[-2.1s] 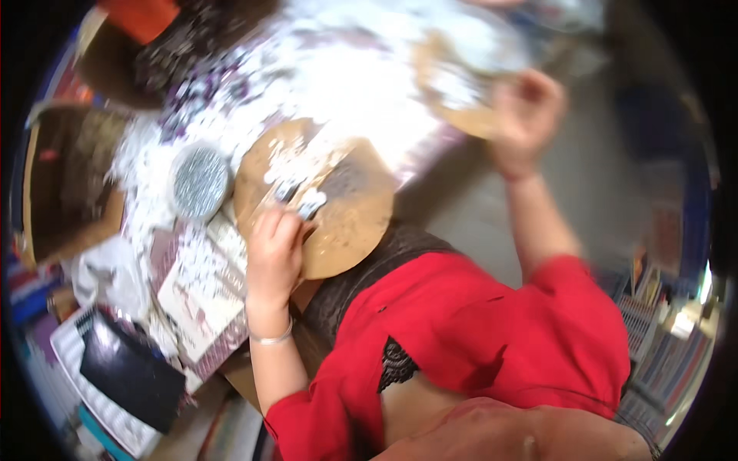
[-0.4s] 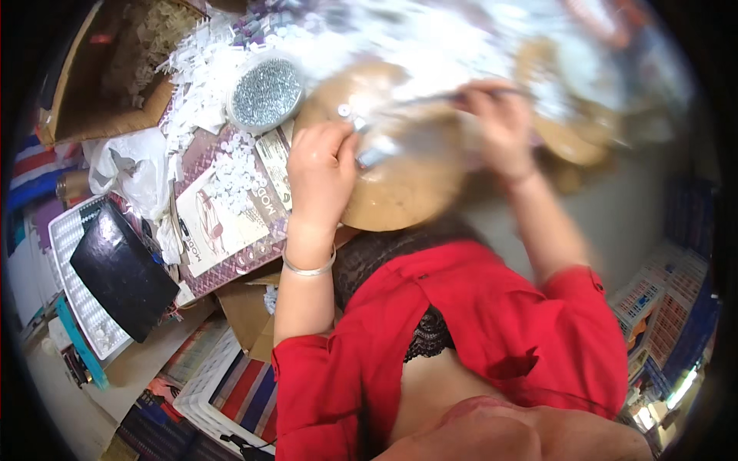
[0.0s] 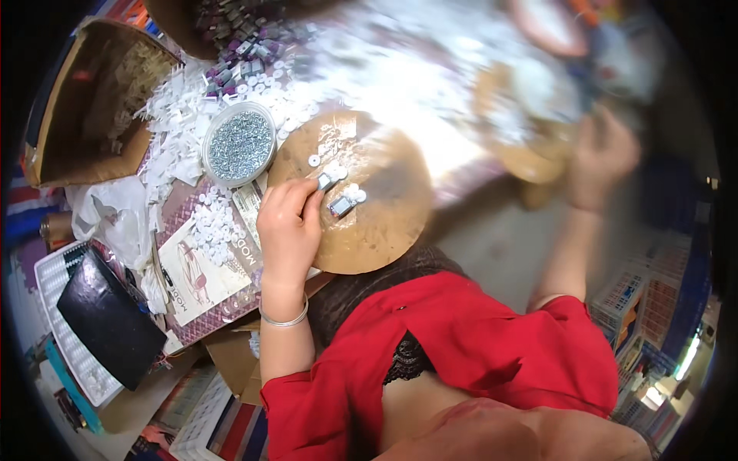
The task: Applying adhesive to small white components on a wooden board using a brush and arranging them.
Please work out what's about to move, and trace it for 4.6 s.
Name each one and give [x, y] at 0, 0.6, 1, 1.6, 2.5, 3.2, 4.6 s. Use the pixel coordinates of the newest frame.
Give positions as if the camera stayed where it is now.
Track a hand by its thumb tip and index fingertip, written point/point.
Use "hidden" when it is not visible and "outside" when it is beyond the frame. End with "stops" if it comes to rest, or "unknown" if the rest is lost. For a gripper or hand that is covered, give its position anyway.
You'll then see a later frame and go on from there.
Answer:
left hand: [317, 195]/[314, 186] [301, 179]/[298, 168] [309, 192]/[303, 170] [330, 185]/[327, 168] [328, 188]/[323, 169] [342, 212]/[321, 182] [340, 211]/[333, 210]
right hand: [595, 119]/[604, 112] [442, 40]/[439, 17] [345, 189]/[332, 160] [347, 170]/[343, 155] [352, 152]/[345, 137] [369, 195]/[350, 180] [350, 172]/[352, 166]

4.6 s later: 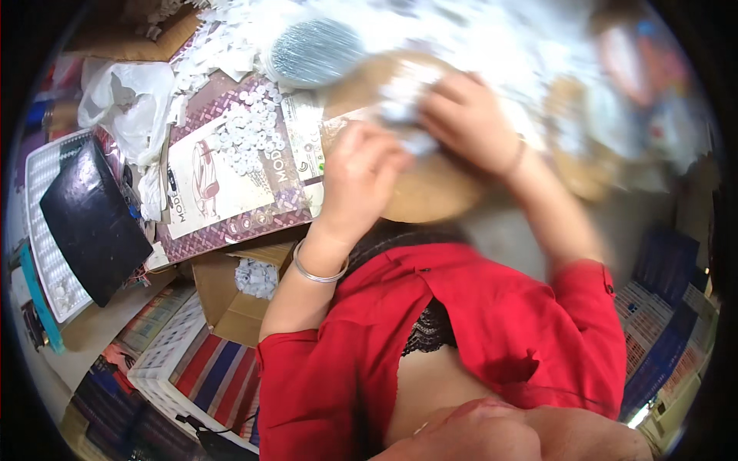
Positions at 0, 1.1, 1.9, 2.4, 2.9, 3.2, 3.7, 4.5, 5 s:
orange power tool: hidden hidden [567, 91] [563, 93] [539, 71] [557, 74] hidden outside [525, 4]
small white rectangular component: [398, 111] [410, 118] [406, 121] [410, 122] [409, 117] [407, 120] hidden hidden hidden
small white rectangular component: hidden hidden hidden hidden hidden hidden hidden [206, 100] [397, 117]
left hand: [399, 152]/[392, 149] [417, 148]/[403, 102] [415, 146]/[399, 115] [414, 144]/[402, 118] [416, 148]/[403, 110] [418, 150]/[403, 112] [229, 205]/[221, 196] [227, 111]/[222, 113] [382, 138]/[386, 120]

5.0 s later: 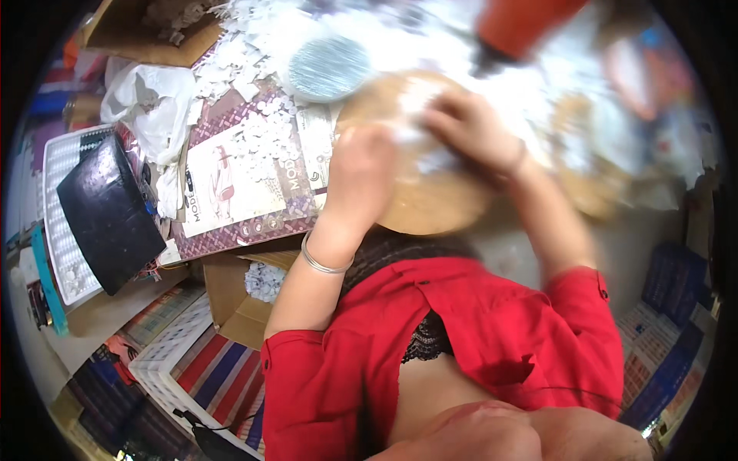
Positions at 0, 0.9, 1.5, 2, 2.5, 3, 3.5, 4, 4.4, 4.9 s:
small white rectangular component: [406, 131] [416, 130] [415, 132] [402, 134] [402, 134] [402, 134] [402, 134] [402, 134] [410, 135] [422, 132]
left hand: [392, 151]/[396, 134] [398, 142]/[398, 125] [402, 142]/[399, 123] [441, 191]/[435, 176] [420, 178]/[423, 155] [421, 174]/[425, 151] [420, 173]/[419, 152] [421, 175]/[420, 155] [406, 144]/[402, 122] [413, 143]/[414, 124]
right hand: [423, 115]/[425, 115] [426, 131]/[433, 141] [438, 111]/[444, 112] [479, 82]/[477, 77] [469, 77]/[472, 73] [464, 71]/[470, 66] [451, 176]/[449, 167] [457, 178]/[454, 166] [518, 116]/[521, 106] [438, 132]/[436, 125]

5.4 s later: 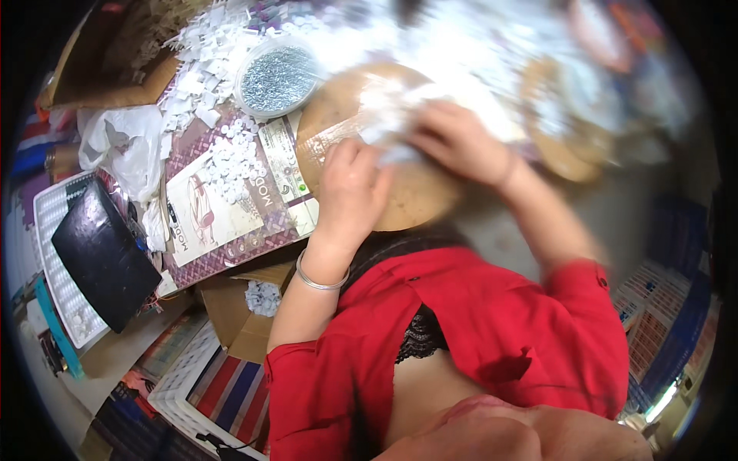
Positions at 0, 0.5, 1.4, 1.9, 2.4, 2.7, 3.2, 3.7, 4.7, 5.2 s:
left hand: [390, 168]/[381, 153] [396, 164]/[388, 151] [257, 184]/[256, 179] [245, 180]/[241, 173] [255, 198]/[254, 182] [254, 198]/[250, 183] [256, 192]/[251, 180] [282, 206]/[277, 200] [388, 157]/[377, 145] [385, 168]/[379, 157]
right hand: [419, 135]/[420, 127] [419, 144]/[415, 141] [269, 161]/[274, 154] [284, 178]/[277, 172] [273, 159]/[268, 157] [272, 179]/[269, 174] [515, 94]/[510, 89] [291, 144]/[286, 137] [398, 150]/[392, 141] [407, 160]/[403, 151]

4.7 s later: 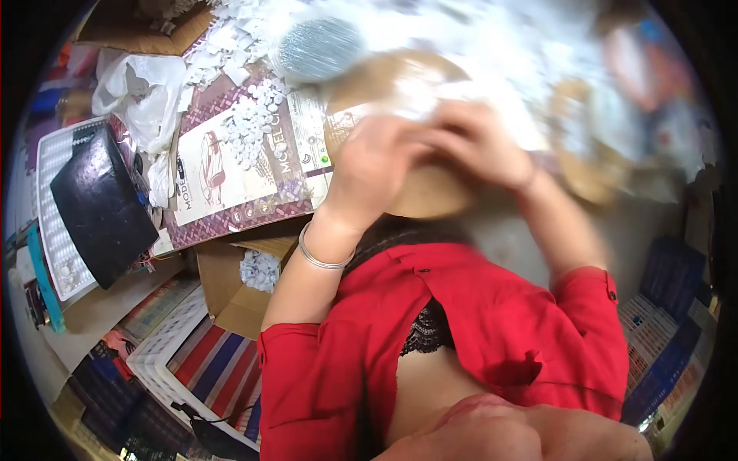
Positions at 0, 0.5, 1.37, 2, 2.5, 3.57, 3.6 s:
thin blue brush: hidden hidden hidden hidden hidden [651, 168] [640, 157]
left hand: [418, 147]/[411, 132] [410, 157]/[406, 146] [395, 133]/[383, 89] [389, 137]/[406, 120] [385, 144]/[386, 136] [389, 152]/[394, 141] [387, 146]/[391, 136]
right hand: [427, 141]/[423, 132] [434, 153]/[431, 144] [411, 88]/[422, 75] outside [452, 90]/[457, 71] [665, 184]/[667, 185] [659, 179]/[660, 179]

